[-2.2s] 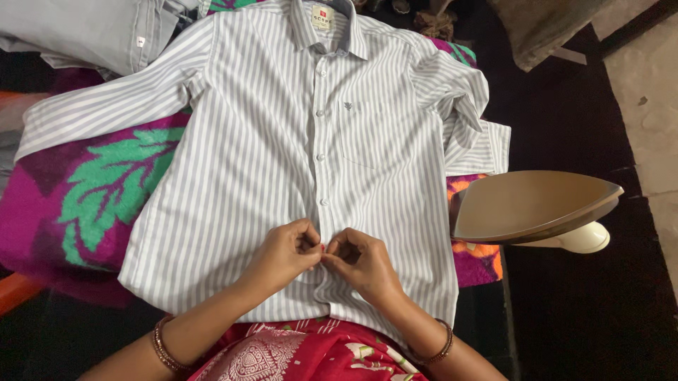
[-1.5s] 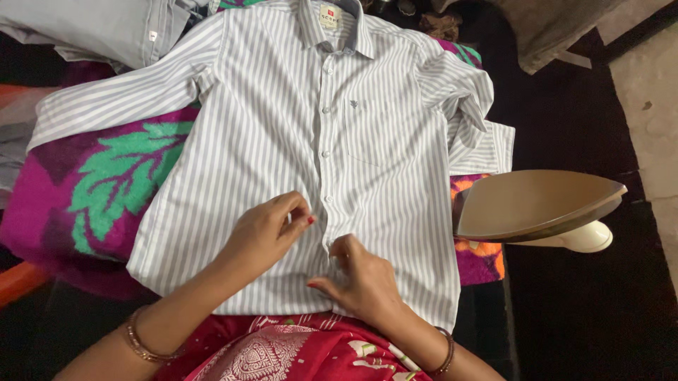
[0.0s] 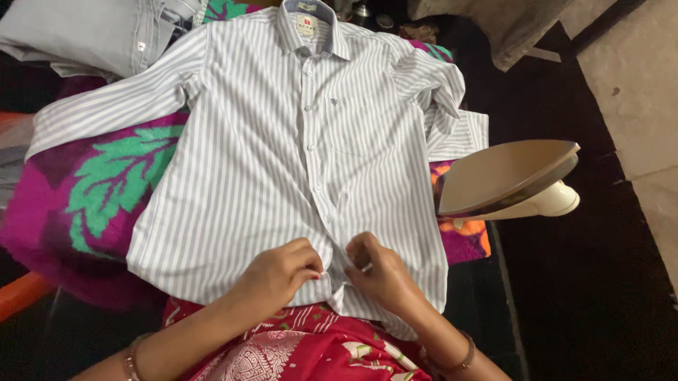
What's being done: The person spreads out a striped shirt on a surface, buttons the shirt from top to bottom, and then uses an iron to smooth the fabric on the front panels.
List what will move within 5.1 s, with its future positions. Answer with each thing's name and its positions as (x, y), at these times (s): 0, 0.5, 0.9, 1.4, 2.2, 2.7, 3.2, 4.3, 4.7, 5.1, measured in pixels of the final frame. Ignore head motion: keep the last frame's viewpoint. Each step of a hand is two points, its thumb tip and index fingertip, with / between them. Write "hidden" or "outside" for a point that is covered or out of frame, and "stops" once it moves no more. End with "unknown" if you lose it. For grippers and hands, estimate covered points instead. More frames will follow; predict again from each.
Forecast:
grey and white striped shirt: (303, 159) (301, 158) (296, 157) (295, 158) (295, 160) (296, 156) (296, 164) (298, 183) (297, 173) (296, 155)
left hand: (317, 280)/(316, 271) (323, 247)/(327, 240) (318, 216)/(322, 214) (311, 207)/(312, 206) (310, 221)/(311, 220) (313, 213)/(306, 197) (210, 294)/(198, 249) (137, 270)/(103, 242) (122, 262)/(121, 241) (246, 85)/(242, 88)
right hand: (348, 269)/(353, 255) (354, 247)/(352, 231) (337, 215)/(341, 213) (325, 214)/(328, 211) (314, 230)/(321, 219) (324, 218)/(324, 209) (386, 315)/(381, 285) (416, 293)/(433, 269) (444, 294)/(438, 281) (370, 136)/(365, 119)

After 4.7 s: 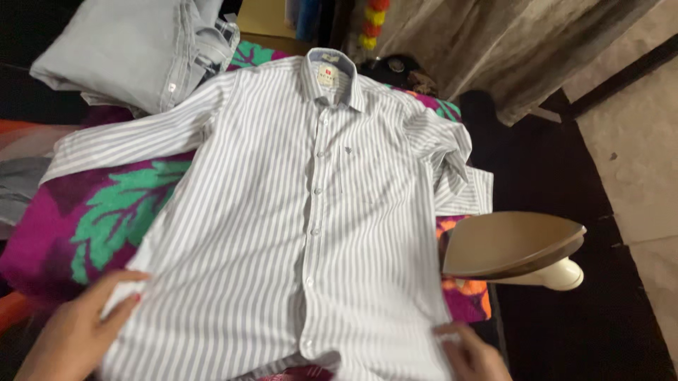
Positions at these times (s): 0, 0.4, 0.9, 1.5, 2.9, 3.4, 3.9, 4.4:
grey and white striped shirt: (308, 217) (311, 202) (313, 193) (308, 196) (308, 211) stops
left hand: (130, 300)/(132, 277) (270, 136)/(266, 138) (265, 72)/(257, 75) (263, 64)/(264, 66) (315, 170)/(301, 138) (287, 249)/(295, 208) (337, 316)/(354, 281) (352, 307)/(368, 281)
right hand: (450, 353)/(444, 338) (382, 188)/(379, 172) (381, 99)/(395, 88) (387, 92)/(389, 92) (327, 167)/(340, 138) (348, 362)/(314, 313) (552, 331)/(559, 323) (533, 258)/(530, 250)

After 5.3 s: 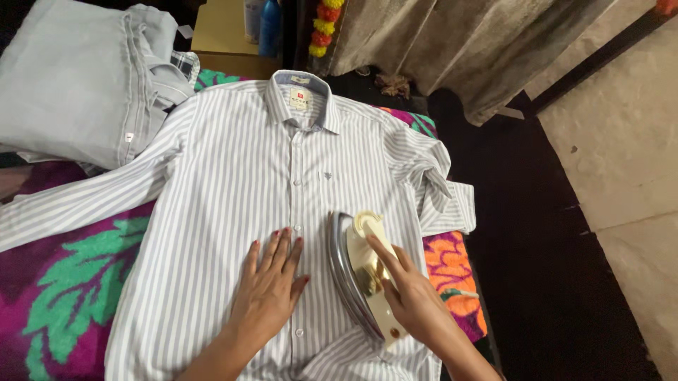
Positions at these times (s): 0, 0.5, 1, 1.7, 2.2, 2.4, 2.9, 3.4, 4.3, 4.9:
cream electric iron: (366, 275) (344, 183) (357, 281) (347, 227) (371, 238) (366, 184) (394, 261) (389, 197) (367, 233) (357, 221)
right hand: (385, 283)/(374, 232) (352, 185)/(347, 141) (379, 287)/(365, 238) (365, 236)/(356, 189) (389, 236)/(383, 196) (376, 185)/(373, 141) (414, 266)/(408, 218) (401, 202)/(402, 157) (385, 231)/(374, 194) (376, 227)/(364, 188)

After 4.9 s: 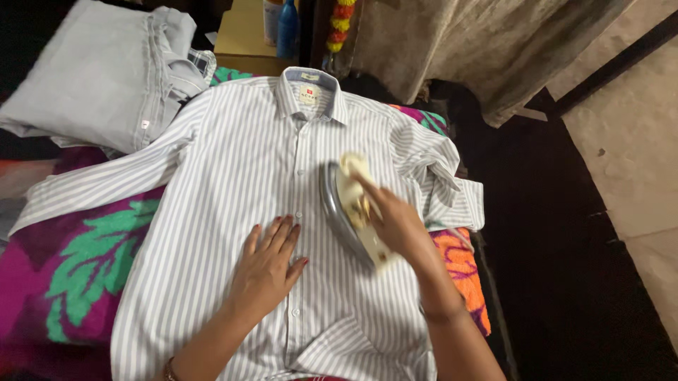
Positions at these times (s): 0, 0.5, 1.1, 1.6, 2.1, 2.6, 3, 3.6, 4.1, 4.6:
cream electric iron: (356, 212) (346, 233) (359, 235) (354, 185) (370, 198) (385, 187) (377, 176) (346, 234) (361, 254) (333, 217)
left hand: (305, 260)/(294, 227) (304, 257)/(292, 224) (304, 262)/(293, 229) (302, 258)/(291, 226) (300, 263)/(290, 229) (302, 258)/(292, 224) (305, 260)/(294, 228) (305, 261)/(294, 226) (306, 264)/(292, 231) (302, 260)/(288, 241)
right hand: (371, 213)/(357, 174) (367, 237)/(348, 199) (370, 236)/(364, 195) (367, 182)/(357, 144) (387, 199)/(375, 155) (397, 194)/(392, 146) (387, 181)/(378, 135) (368, 236)/(345, 199) (391, 255)/(359, 220) (363, 214)/(329, 181)

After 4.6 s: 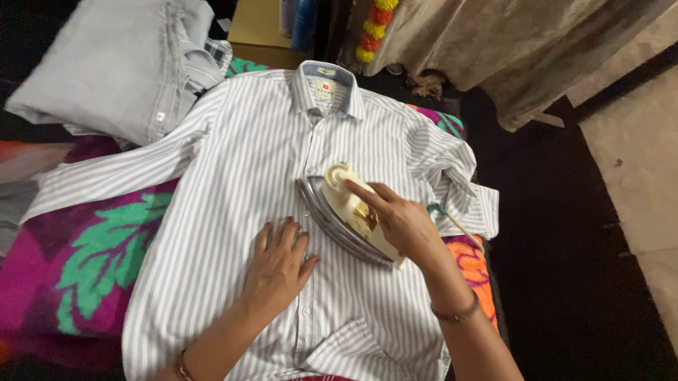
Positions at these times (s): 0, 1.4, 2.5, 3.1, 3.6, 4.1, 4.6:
cream electric iron: (352, 216) (368, 205) (373, 210) (385, 182) (366, 264) (365, 295) (406, 291)
left hand: (316, 258)/(303, 238) (318, 261)/(307, 243) (318, 262)/(307, 244) (318, 256)/(306, 238) (304, 245)/(297, 218) (323, 258)/(320, 217) (324, 268)/(320, 232)
right hand: (382, 215)/(349, 179) (390, 201)/(367, 161) (399, 212)/(379, 166) (409, 181)/(395, 140) (395, 269)/(371, 229) (401, 303)/(371, 254) (445, 307)/(419, 248)

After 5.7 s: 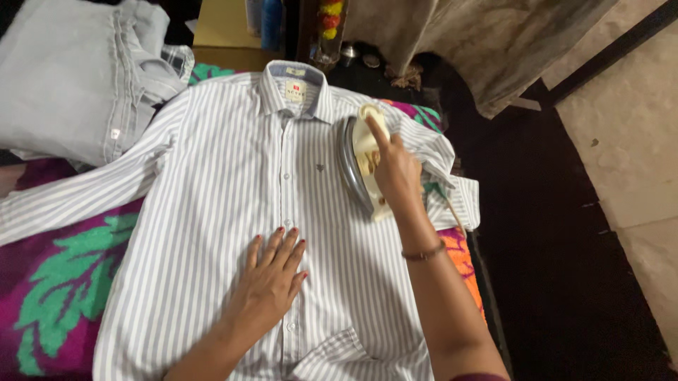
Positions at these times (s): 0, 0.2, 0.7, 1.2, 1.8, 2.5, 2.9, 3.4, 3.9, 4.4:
cream electric iron: (366, 164) (363, 142) (363, 245) (349, 203) (361, 316) (225, 293) (239, 202) (236, 275) (262, 161) (232, 220)
left hand: (305, 274)/(300, 242) (305, 274)/(302, 243) (299, 270)/(286, 236) (300, 271)/(287, 235) (199, 259)/(183, 223) (257, 297)/(229, 235) (251, 192)/(248, 142) (214, 274)/(218, 213) (255, 146)/(257, 106) (215, 213)/(214, 163)
right hand: (387, 157)/(371, 116) (380, 135)/(366, 96) (389, 243)/(365, 201) (358, 191)/(346, 154) (374, 315)/(373, 248) (265, 288)/(252, 240) (455, 325)/(457, 327) (377, 281)/(371, 257) (341, 222)/(335, 200) (343, 226)/(336, 207)

